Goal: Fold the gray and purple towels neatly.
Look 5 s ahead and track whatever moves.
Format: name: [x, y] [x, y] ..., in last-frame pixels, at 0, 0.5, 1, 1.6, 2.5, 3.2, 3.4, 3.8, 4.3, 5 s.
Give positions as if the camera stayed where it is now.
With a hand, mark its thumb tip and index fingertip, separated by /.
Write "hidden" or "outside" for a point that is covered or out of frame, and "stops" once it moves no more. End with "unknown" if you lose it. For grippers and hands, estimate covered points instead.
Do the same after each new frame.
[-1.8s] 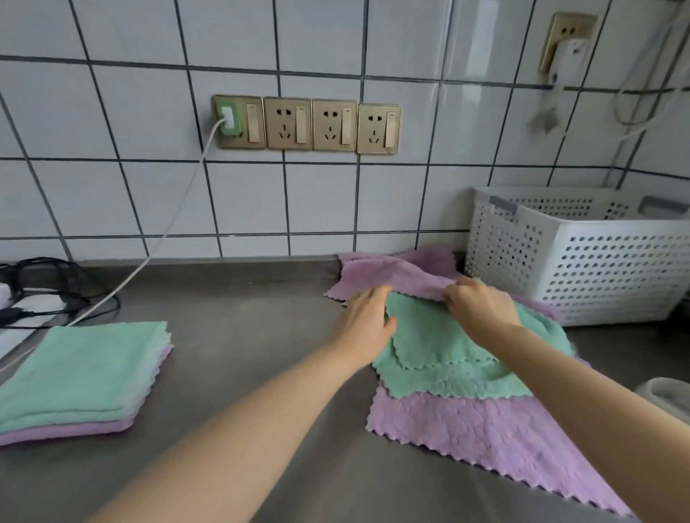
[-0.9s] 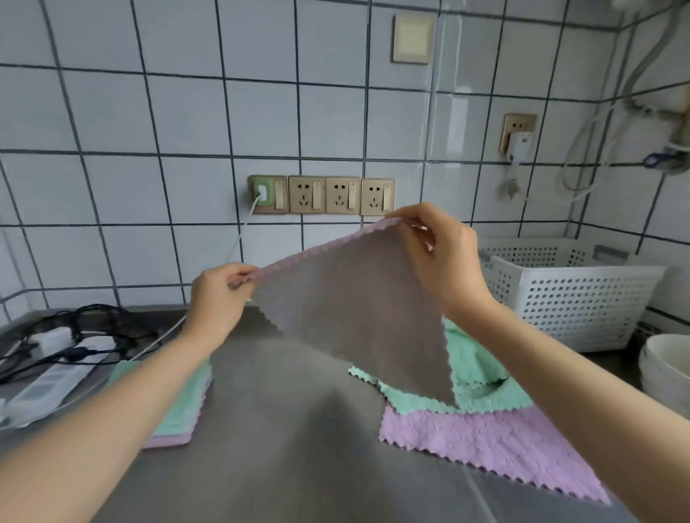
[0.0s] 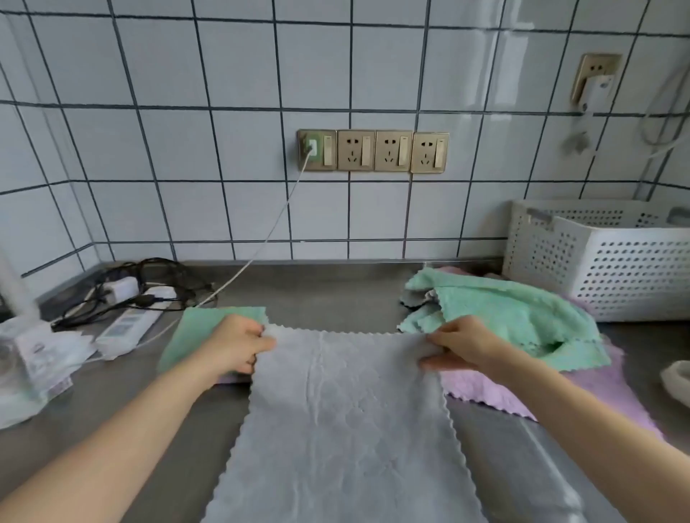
purple and gray towel: [345, 426] [352, 426] [343, 440] [349, 458] [345, 446] [351, 457] [341, 451] [341, 458] [338, 488] [297, 518]
left hand: [271, 347]/[260, 349] [323, 401]/[326, 356] outside/[336, 462] [231, 520]/[271, 509] [248, 422]/[224, 442] [301, 458]/[302, 443] outside/[351, 455] outside/[308, 456] outside/[405, 506] outside
right hand: [428, 339]/[434, 347] [410, 378]/[395, 372] outside/[399, 485] [495, 512]/[473, 498] [436, 388]/[434, 399] [421, 427]/[406, 418] [400, 497]/[374, 484] [455, 484]/[436, 476] [407, 492]/[391, 491] outside

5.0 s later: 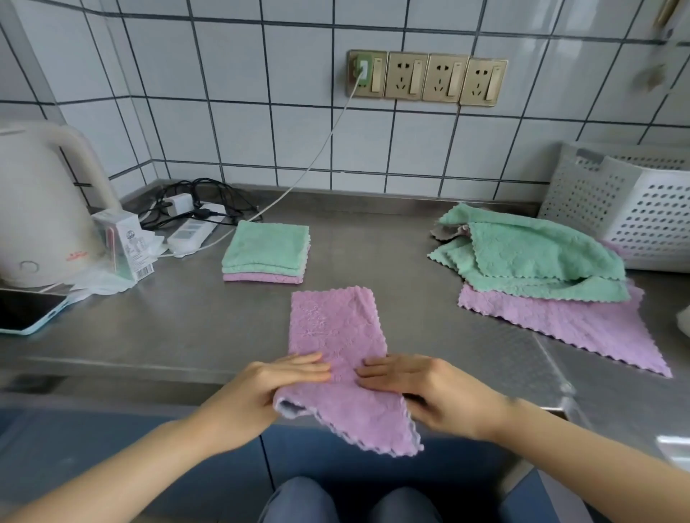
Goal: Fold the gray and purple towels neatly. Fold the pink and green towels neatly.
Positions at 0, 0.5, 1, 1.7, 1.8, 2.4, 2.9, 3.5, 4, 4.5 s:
purple and gray towel: [343, 367] [338, 327] [335, 322] [336, 325] [335, 325] [333, 314] [273, 219] [269, 243] [270, 245] [261, 241]
left hand: [292, 406]/[336, 376] [310, 325]/[294, 331] [301, 311]/[284, 324] [314, 328]/[309, 296] [307, 327]/[296, 295] [307, 300]/[276, 260] [242, 211]/[239, 194] [240, 230]/[236, 206] [237, 232]/[240, 224] [350, 243]/[358, 235]
right hand: [389, 391]/[360, 375] [369, 303]/[389, 330] [371, 297]/[377, 305] [358, 315]/[355, 291] [370, 318]/[362, 289] [371, 307]/[370, 282] [307, 215]/[310, 189] [300, 236]/[294, 220] [299, 238]/[304, 223] [419, 263]/[418, 245]

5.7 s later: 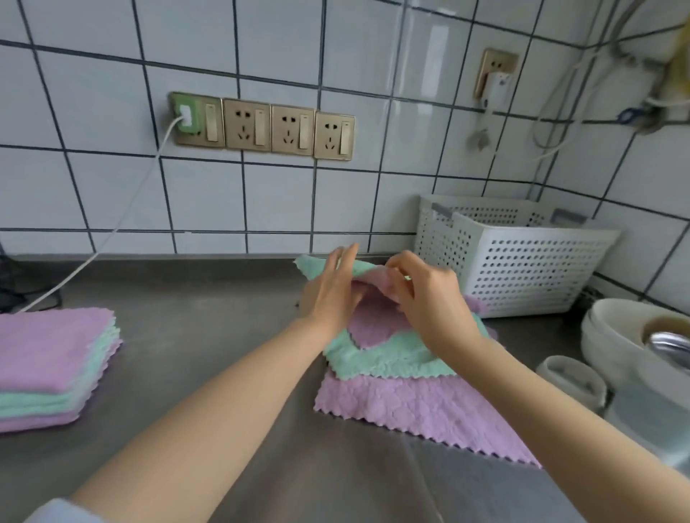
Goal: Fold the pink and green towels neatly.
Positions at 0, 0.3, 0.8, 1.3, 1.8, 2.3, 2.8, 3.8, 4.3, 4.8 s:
green and pink towel: [372, 278] [398, 255] [391, 265] [340, 259] [259, 388] [240, 443] [229, 437] [223, 433] [227, 462] [234, 451]
left hand: [359, 286]/[353, 246] [355, 259]/[346, 275] [286, 233]/[282, 230] [224, 167]/[223, 171] [55, 243]/[62, 255] [93, 350]/[92, 363] outside/[210, 473] outside outside [58, 465]/[4, 502]
right hand: [392, 267]/[391, 271] [445, 223]/[437, 219] [479, 226]/[471, 199] [515, 167]/[509, 169] [369, 229]/[373, 251] [314, 349]/[310, 360] [235, 509]/[233, 498] outside/[290, 499] [334, 460]/[349, 495] [316, 415]/[322, 433]

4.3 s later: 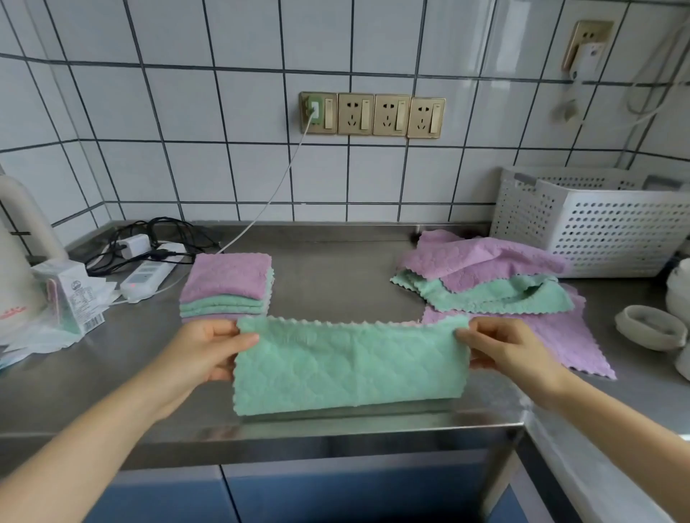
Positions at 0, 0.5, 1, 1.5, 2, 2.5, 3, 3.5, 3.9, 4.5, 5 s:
green and pink towel: [351, 364] [347, 361] [345, 362] [345, 360] [339, 367] [351, 376] [323, 400] [314, 355] [312, 352] [309, 355] [307, 332]
left hand: [263, 342]/[258, 347] [268, 339]/[251, 350] [258, 335]/[250, 352] [348, 432]/[354, 376] [368, 429]/[363, 370] [321, 404]/[370, 377] [263, 426]/[311, 396] [287, 352]/[272, 365] [276, 346]/[264, 346] [275, 365]/[274, 335] [276, 326]/[261, 286]
right hand: [456, 334]/[466, 356] [425, 328]/[429, 341] [425, 326]/[431, 332] [394, 400]/[376, 386] [432, 374]/[425, 373] [437, 380]/[415, 351] [380, 403]/[354, 393] [348, 333]/[364, 350] [351, 326]/[359, 333] [349, 356]/[337, 326] [339, 344]/[335, 311]

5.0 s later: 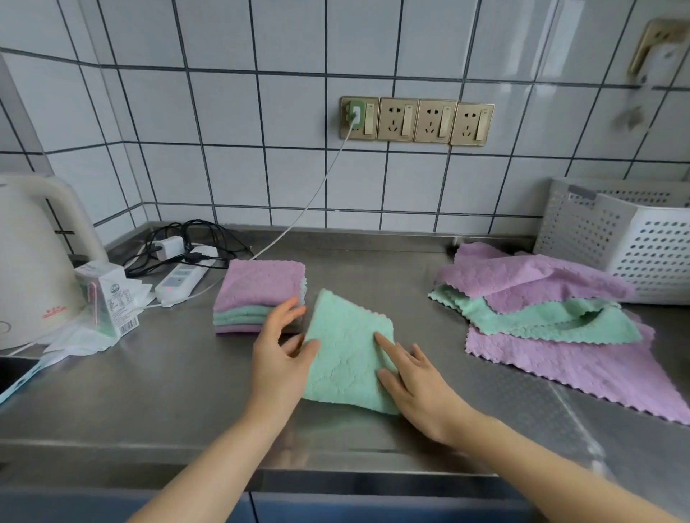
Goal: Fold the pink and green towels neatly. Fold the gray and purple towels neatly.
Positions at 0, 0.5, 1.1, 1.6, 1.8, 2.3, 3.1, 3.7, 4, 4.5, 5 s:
green and pink towel: [348, 353] [264, 254] [262, 277] stops
purple and gray towel: [530, 280] [530, 280] [530, 280] [530, 280] [530, 280] [530, 277] [528, 281] [394, 393] [388, 384] [392, 376] [391, 362]
left hand: [314, 344]/[301, 300] [224, 249]/[238, 234] [226, 276]/[231, 267] [352, 282]/[360, 269] [421, 295]/[427, 285] [472, 311]/[484, 278] [424, 243]/[444, 228] [334, 317]/[296, 328] [309, 308]/[310, 309] [378, 346]/[352, 324] [401, 405]/[390, 359]
right hand: [380, 367]/[376, 329] [301, 263]/[302, 240] [294, 284]/[291, 267] [417, 288]/[405, 265] [488, 297]/[481, 287] [501, 300]/[507, 302] [686, 176]/outside [497, 307]/[500, 317] [467, 293]/[462, 297] [417, 356]/[413, 332] [428, 385]/[410, 359]

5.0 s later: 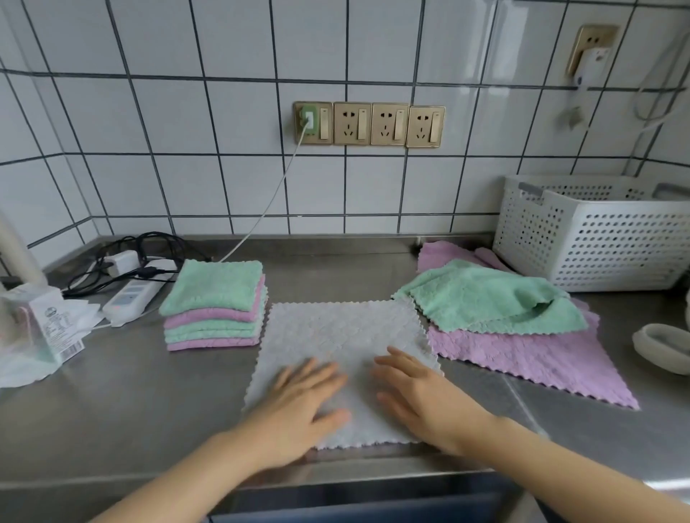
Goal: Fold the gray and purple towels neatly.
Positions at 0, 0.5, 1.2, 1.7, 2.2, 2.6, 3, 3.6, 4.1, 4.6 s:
purple and gray towel: [347, 369] [344, 366] [344, 366] [344, 398] [344, 378] [344, 371] [352, 372] [340, 374] [369, 413] [340, 434]
left hand: [352, 413]/[348, 365] [361, 457]/[361, 392] [274, 430]/[296, 399] [239, 418]/[240, 414] [266, 346]/[249, 362] [266, 332]/[255, 349] [284, 365]/[296, 353] [331, 433]/[315, 383] [333, 444]/[375, 411] [273, 464]/[328, 432]
right hand: [380, 390]/[367, 364] [384, 433]/[363, 414] [446, 408]/[409, 377] [468, 389]/[459, 397] [426, 347]/[439, 360] [422, 336]/[434, 349] [437, 352]/[426, 347] [444, 408]/[430, 406] [425, 426]/[412, 429] [396, 441]/[364, 429]

